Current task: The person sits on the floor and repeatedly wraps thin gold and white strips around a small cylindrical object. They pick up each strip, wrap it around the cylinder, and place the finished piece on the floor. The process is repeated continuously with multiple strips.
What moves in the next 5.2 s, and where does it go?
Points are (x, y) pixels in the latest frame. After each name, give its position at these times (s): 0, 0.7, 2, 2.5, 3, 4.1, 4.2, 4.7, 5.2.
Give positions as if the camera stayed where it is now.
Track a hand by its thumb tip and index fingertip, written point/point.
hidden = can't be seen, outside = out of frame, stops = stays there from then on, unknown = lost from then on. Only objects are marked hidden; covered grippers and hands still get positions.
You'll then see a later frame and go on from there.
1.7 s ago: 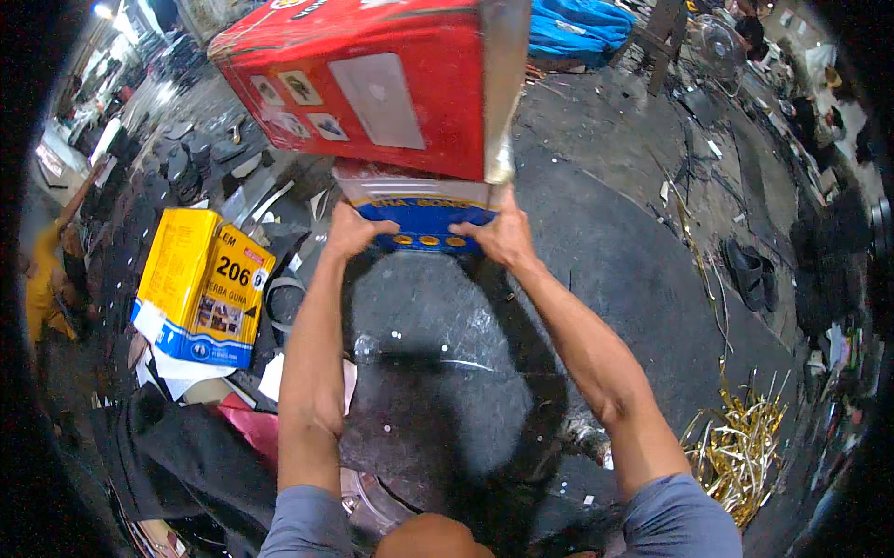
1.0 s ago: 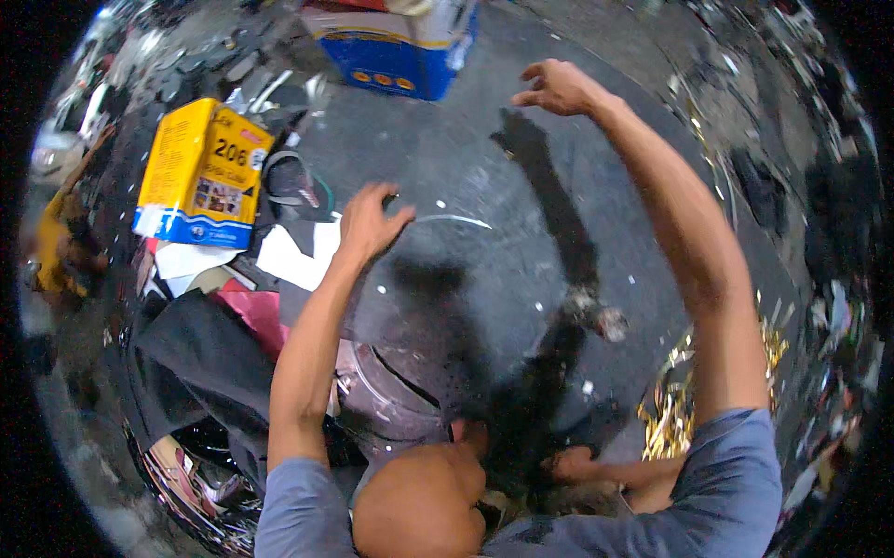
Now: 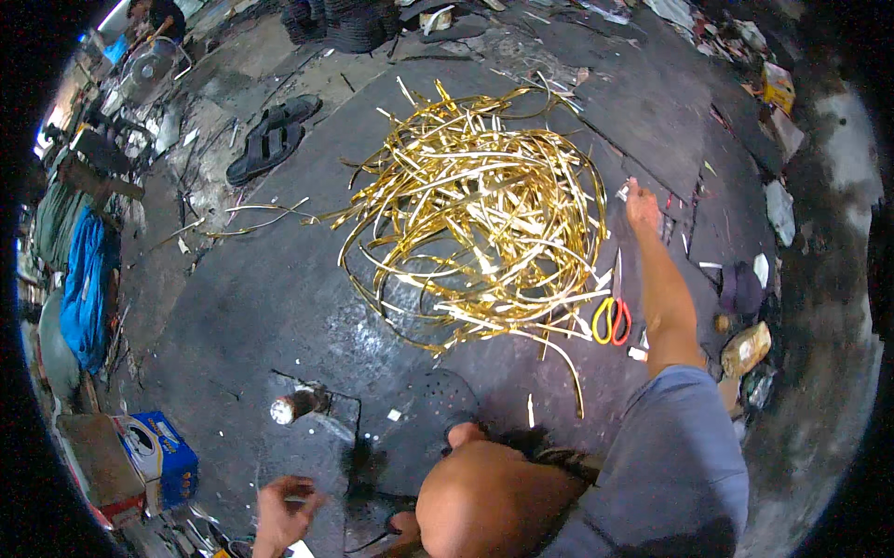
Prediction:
tangled pile of gold strips: (475, 216) (469, 218) (162, 517) (285, 523) stops
small bunch of gold strips: hidden hidden (394, 214) (394, 214) (394, 214) (470, 331) (518, 327) outside hidden
left hand: (324, 500)/(310, 490) (453, 238)/(427, 290) unknown
right hand: (632, 178)/(638, 190) (509, 179)/(515, 192) unknown

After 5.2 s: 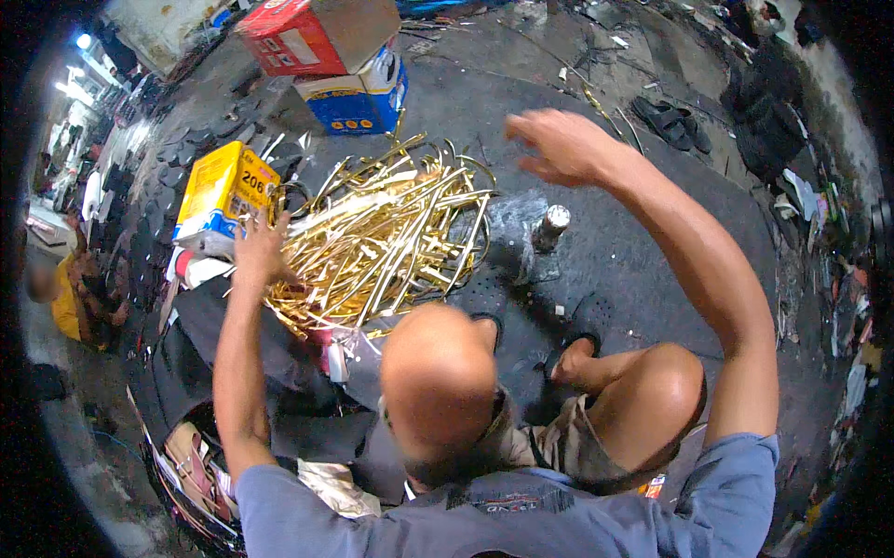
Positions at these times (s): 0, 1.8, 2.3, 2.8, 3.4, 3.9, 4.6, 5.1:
small cylindrical glue bottle: (552, 226) (545, 235) (540, 233) (540, 233) (540, 233) (583, 222) (611, 234) (556, 227)
bent gold strip scraps: (598, 105) (598, 105) (616, 131) (604, 170) hidden hidden hidden hidden
thin gold and white strip: hidden (534, 196) (553, 179) (531, 177) (503, 179) (532, 197) (557, 208) (543, 219)
left hand: (281, 277)/(283, 207) (493, 250)/(492, 246) (469, 262)/(466, 255) (468, 267)/(465, 261) (466, 237)/(468, 232) (504, 241)/(511, 229) (520, 245)/(526, 244) (519, 240)/(525, 240)
right hand: (529, 161)/(517, 134) (535, 250)/(554, 229) (644, 174)/(661, 168) (614, 220)/(615, 218) (598, 193)/(586, 158) (575, 219)/(588, 218) (606, 230)/(627, 222) (544, 235)/(568, 211)

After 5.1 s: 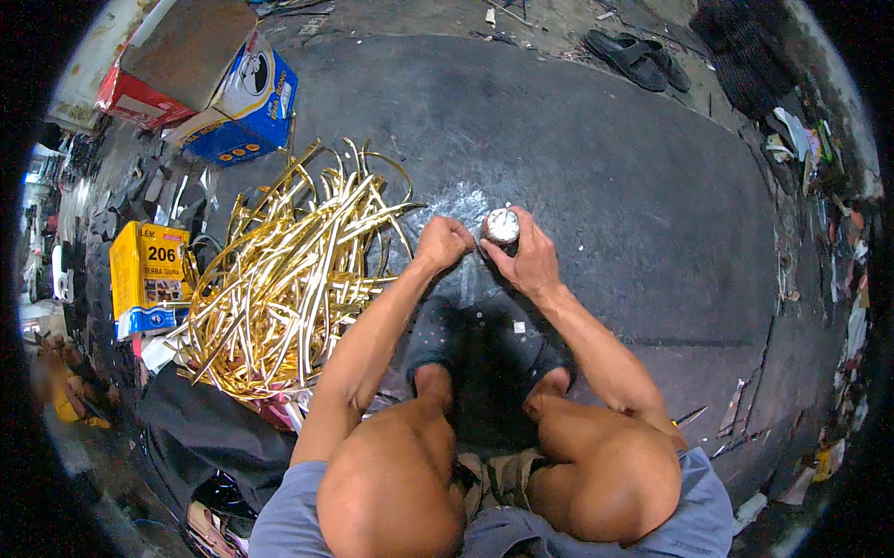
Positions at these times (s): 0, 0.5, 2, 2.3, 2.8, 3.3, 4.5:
small cylindrical glue bottle: (500, 229) (494, 233) (485, 234) (485, 234) (490, 231) (534, 200) (484, 237)
thin gold and white strip: (472, 247) (517, 239) (765, 72) (701, 207) (693, 209) stops
thin gold and white strip: hidden hidden hidden (425, 210) (402, 211) (455, 218) (411, 266)
left hand: (459, 243)/(468, 241) (499, 246)/(494, 213) (420, 221)/(418, 183) (388, 218)/(389, 211) (377, 212)/(373, 213) (440, 233)/(447, 223) (495, 255)/(491, 216)
right hand: (485, 244)/(512, 206) (518, 241)/(525, 223) (807, 128)/(811, 124) (710, 285)/(702, 283) (480, 252)/(504, 218) (521, 208)/(550, 191) (497, 256)/(510, 223)

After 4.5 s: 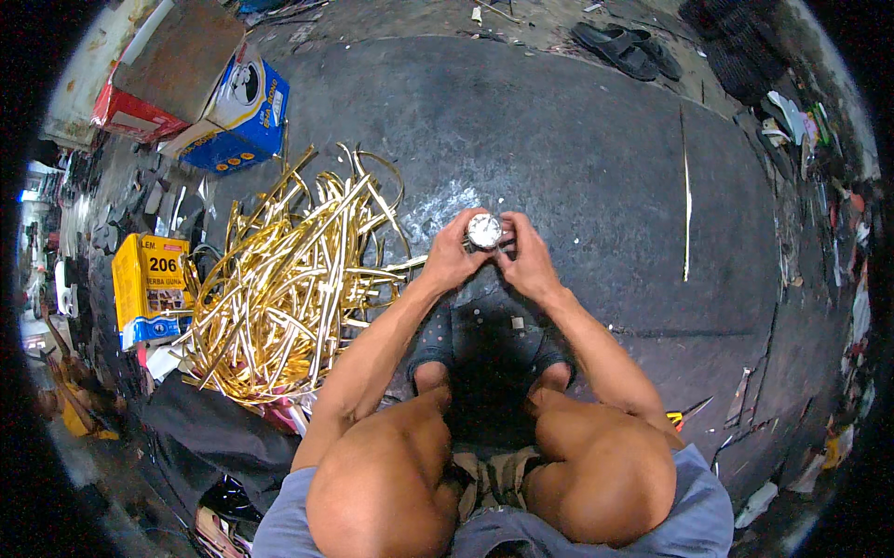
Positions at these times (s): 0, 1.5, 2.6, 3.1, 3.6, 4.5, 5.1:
small cylindrical glue bottle: (483, 233) (477, 232) (504, 209) (560, 219) (489, 223) stops
thin gold and white strip: (408, 264) (701, 166) (674, 190) stops
thin gold and white strip: hidden hidden (447, 263) (472, 245) (466, 247) (589, 185) (617, 42)
left hand: (494, 250)/(488, 212) (327, 200)/(318, 194) (458, 252)/(471, 230) (457, 246)/(461, 244) (478, 245)/(476, 214) (495, 239)/(491, 212) (459, 227)/(465, 189)
right hand: (496, 252)/(508, 218) (702, 225)/(701, 222) (493, 216)/(525, 194) (548, 221)/(575, 213) (487, 245)/(506, 212) (681, 155)/(681, 147) outside/(772, 1)

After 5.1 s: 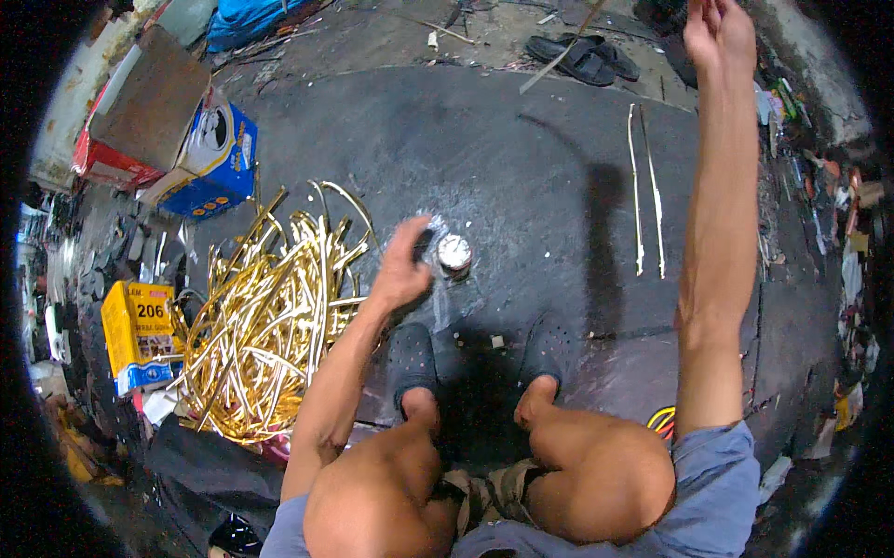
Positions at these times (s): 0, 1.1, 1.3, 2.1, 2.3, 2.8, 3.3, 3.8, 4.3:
small cylindrical glue bottle: (454, 255) (501, 224) (467, 229) (516, 230) (484, 229) (452, 260) stops
thin gold and white strip: (562, 53) (576, 169) stops
thin gold and white strip: hidden (424, 267) (419, 302) (431, 274) (432, 273) (400, 326) (402, 320) (550, 174) (535, 56)
left hand: (424, 257)/(426, 219) (421, 279)/(424, 247) (429, 285)/(433, 254) (416, 280)/(427, 276) (415, 277)/(424, 275) (448, 275)/(451, 235) (443, 263)/(449, 236) (442, 261)/(446, 236) (422, 250)/(432, 219)
right hand: outside (498, 224)/(516, 211) (465, 234)/(486, 211) (513, 231)/(536, 215) (473, 239)/(494, 213) (462, 277)/(464, 234) (464, 250)/(474, 236) (651, 102)/(645, 100) outside

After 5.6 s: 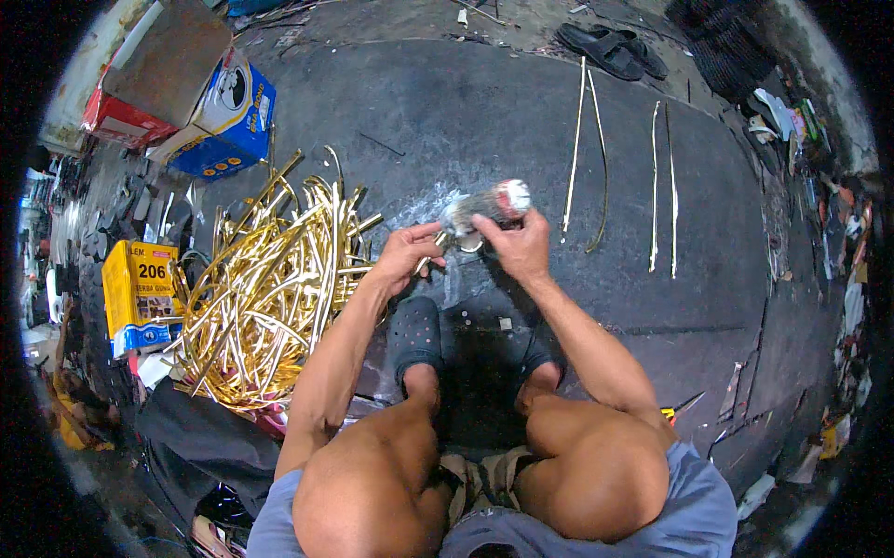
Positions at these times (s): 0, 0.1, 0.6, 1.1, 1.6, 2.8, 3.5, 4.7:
small cylindrical glue bottle: (489, 208) (480, 207) (513, 208) (470, 225) (473, 223) (482, 233) (516, 192) (473, 224)
thin gold and white strip: (433, 250) (425, 246) (461, 236) (382, 265) (499, 215) (569, 124) (543, 112) (543, 112)
thin gold and white strip: hidden hidden hidden hidden hidden hidden (437, 207) (446, 244)
left hand: (439, 248)/(444, 227) (431, 248)/(440, 226) (450, 234)/(448, 236) (478, 243)/(474, 206) (477, 236)/(473, 208) (350, 209)/(341, 210) (429, 225)/(431, 208) (471, 244)/(468, 202)
right hand: (479, 218)/(496, 205) (473, 217)/(492, 202) (496, 222)/(516, 206) (484, 243)/(494, 214) (530, 200)/(544, 198) (569, 212)/(565, 213) (496, 198)/(532, 183) (472, 243)/(486, 204)

